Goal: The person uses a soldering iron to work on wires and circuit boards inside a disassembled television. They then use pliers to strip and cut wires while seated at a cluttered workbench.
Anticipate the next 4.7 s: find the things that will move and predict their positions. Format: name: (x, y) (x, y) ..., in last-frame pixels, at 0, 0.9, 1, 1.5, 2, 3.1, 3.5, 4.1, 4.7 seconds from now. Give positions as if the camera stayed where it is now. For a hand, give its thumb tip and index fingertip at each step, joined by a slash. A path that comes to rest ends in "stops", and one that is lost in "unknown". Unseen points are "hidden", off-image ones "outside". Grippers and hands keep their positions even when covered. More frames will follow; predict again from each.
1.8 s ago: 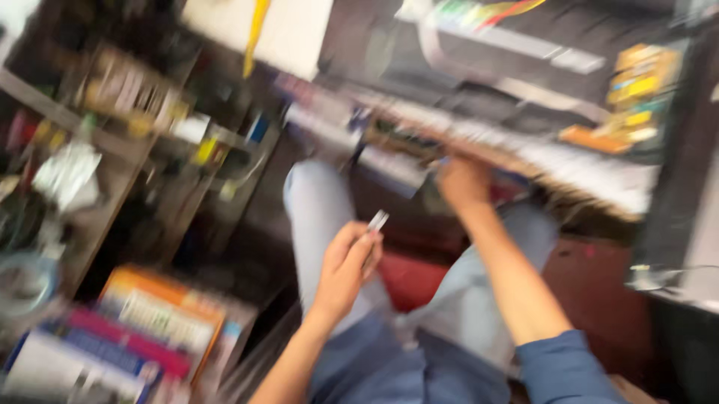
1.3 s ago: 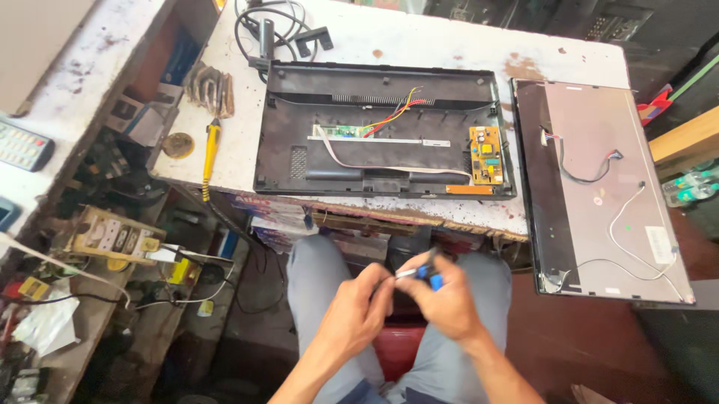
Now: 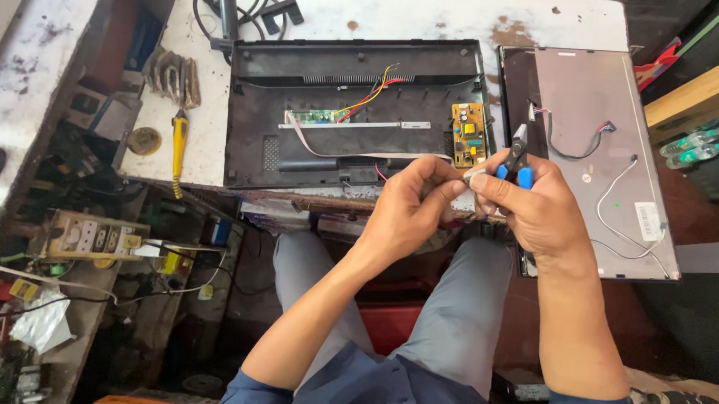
blue-handled cutting pliers: (516, 164) (466, 260) (464, 255) (457, 257) (445, 261) (423, 260) (430, 235) outside outside
thin red wire: (458, 182) (447, 239) (443, 235) (433, 240) (417, 233) (383, 240) (388, 230) (625, 304) (661, 230)
thin black wire: hidden (362, 213) (360, 211) (351, 234) (341, 257) hidden hidden hidden hidden
left hand: (460, 186)/(455, 175) (445, 242)/(442, 237) (444, 241)/(443, 236) (433, 243)/(436, 243) (418, 235)/(414, 231) (379, 240)/(377, 239) (381, 224)/(385, 227) (518, 142)/(520, 150) (611, 220)/(603, 229)
right hand: (485, 174)/(482, 171) (446, 254)/(449, 239) (445, 255)/(448, 240) (434, 251)/(437, 242) (426, 259)/(429, 249) (403, 255)/(401, 256) (399, 235)/(400, 222) outside (713, 237)/(709, 250)

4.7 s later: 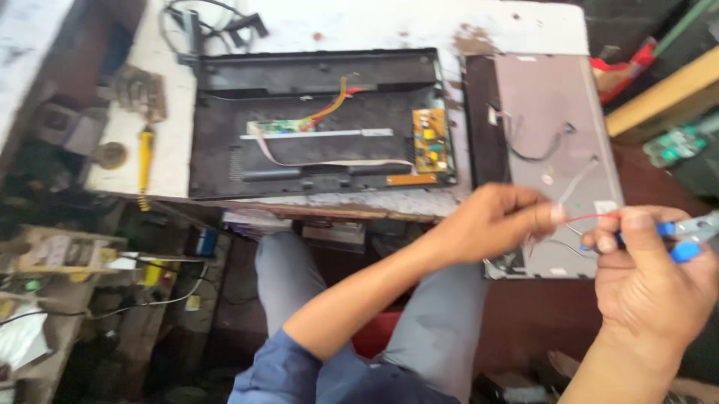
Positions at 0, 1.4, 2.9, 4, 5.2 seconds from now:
blue-handled cutting pliers: (680, 236) (412, 67) (423, 70) (406, 101) (402, 63)
thin red wire: (590, 217) (354, 86) (372, 86) (374, 76) (373, 79)
left hand: (546, 209)/(543, 218) (304, 86)/(304, 86) (310, 85)/(303, 86) (374, 118)/(373, 124) (352, 76)/(344, 73)
right hand: (633, 220)/(631, 233) (391, 84)/(394, 82) (415, 85)/(418, 85) (381, 121)/(384, 122) (398, 84)/(400, 80)

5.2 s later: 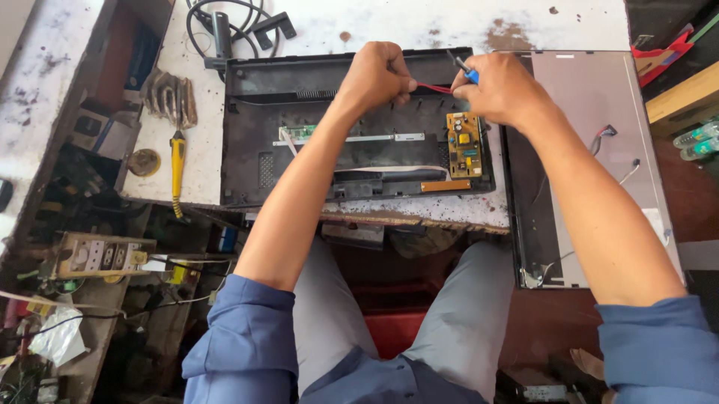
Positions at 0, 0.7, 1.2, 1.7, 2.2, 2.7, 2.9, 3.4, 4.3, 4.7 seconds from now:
blue-handled cutting pliers: (466, 72) (447, 80) (472, 93) (476, 221) (467, 270) (463, 274) (464, 271) (510, 255) (563, 295) (551, 291)
thin red wire: (434, 88) (426, 95) (426, 93) (436, 198) (448, 240) (448, 246) (448, 246) (427, 239) hidden hidden
left hand: (412, 84)/(404, 82) (403, 89)/(404, 89) (401, 100)/(392, 71) (428, 195)/(438, 188) (439, 248)/(446, 245) (440, 254)/(447, 249) (438, 255)/(445, 249) (416, 222)/(420, 219) (445, 201)/(458, 191) (459, 175)/(466, 169)
right hand: (460, 94)/(462, 89) (448, 96)/(452, 93) (452, 113)/(454, 112) (449, 233)/(448, 230) (451, 275)/(441, 283) (451, 278)/(442, 291) (452, 277)/(451, 295) (485, 248)/(474, 250) (526, 280)/(524, 279) (521, 281)/(518, 279)

